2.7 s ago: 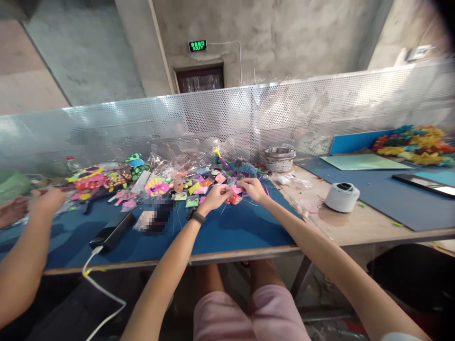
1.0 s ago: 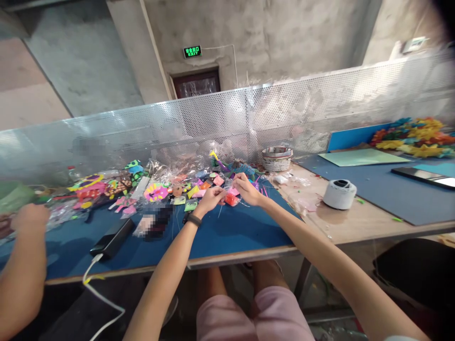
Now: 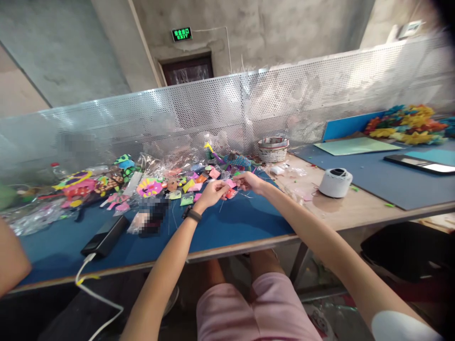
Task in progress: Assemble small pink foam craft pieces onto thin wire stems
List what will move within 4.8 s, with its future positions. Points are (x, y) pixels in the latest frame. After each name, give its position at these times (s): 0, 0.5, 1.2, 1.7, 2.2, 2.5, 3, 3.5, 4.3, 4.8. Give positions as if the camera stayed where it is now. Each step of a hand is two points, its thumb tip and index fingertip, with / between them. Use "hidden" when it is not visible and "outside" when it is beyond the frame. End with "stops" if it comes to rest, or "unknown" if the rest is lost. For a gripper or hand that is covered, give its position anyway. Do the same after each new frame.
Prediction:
right hand: (233, 178)/(236, 183) (233, 178)/(229, 177) (233, 179)/(231, 180) (232, 178)/(231, 179) (231, 179)/(229, 180) (231, 179)/(230, 182) (233, 181)/(227, 178) (230, 183)/(229, 181) (233, 178)/(230, 178) (232, 180)/(227, 180)

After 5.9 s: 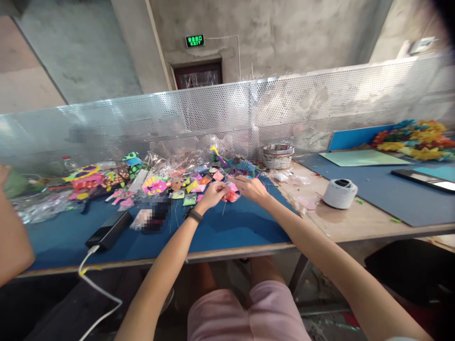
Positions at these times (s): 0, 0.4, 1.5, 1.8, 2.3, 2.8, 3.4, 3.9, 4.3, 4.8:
right hand: (238, 185)/(229, 178) (238, 184)/(230, 179) (232, 184)/(231, 186) (231, 186)/(231, 185) (234, 181)/(235, 187) (234, 183)/(230, 187) (233, 185)/(235, 191) (231, 186)/(229, 185) (233, 178)/(234, 187) (233, 181)/(231, 180)

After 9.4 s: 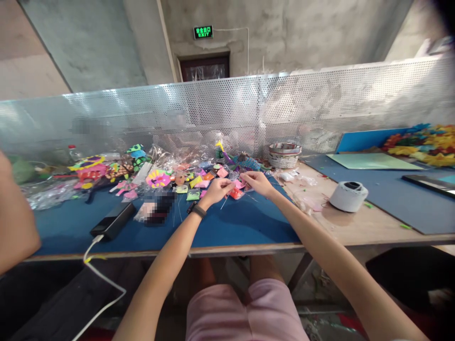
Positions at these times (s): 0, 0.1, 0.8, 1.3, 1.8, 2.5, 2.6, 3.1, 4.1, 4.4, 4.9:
thin silver wire stem: (230, 191) (229, 191) (226, 190) (227, 201) (229, 206) (230, 199) (230, 199) (233, 201) (235, 196) (230, 193) (227, 192)
left hand: (236, 185)/(234, 191) (235, 183)/(233, 190) (233, 186)/(230, 190) (223, 181)/(219, 185) (229, 183)/(226, 189) (231, 190)/(225, 194) (231, 190)/(226, 194) (233, 190)/(228, 195) (233, 185)/(231, 190) (233, 188)/(235, 188) (230, 183)/(231, 182)
right hand: (241, 174)/(240, 181) (241, 178)/(239, 176) (240, 182)/(233, 176) (236, 186)/(231, 186) (234, 191)/(230, 191) (233, 192)/(234, 196) (234, 191)/(235, 197) (234, 192)/(236, 197) (236, 186)/(233, 186) (239, 183)/(237, 184) (242, 182)/(237, 179)

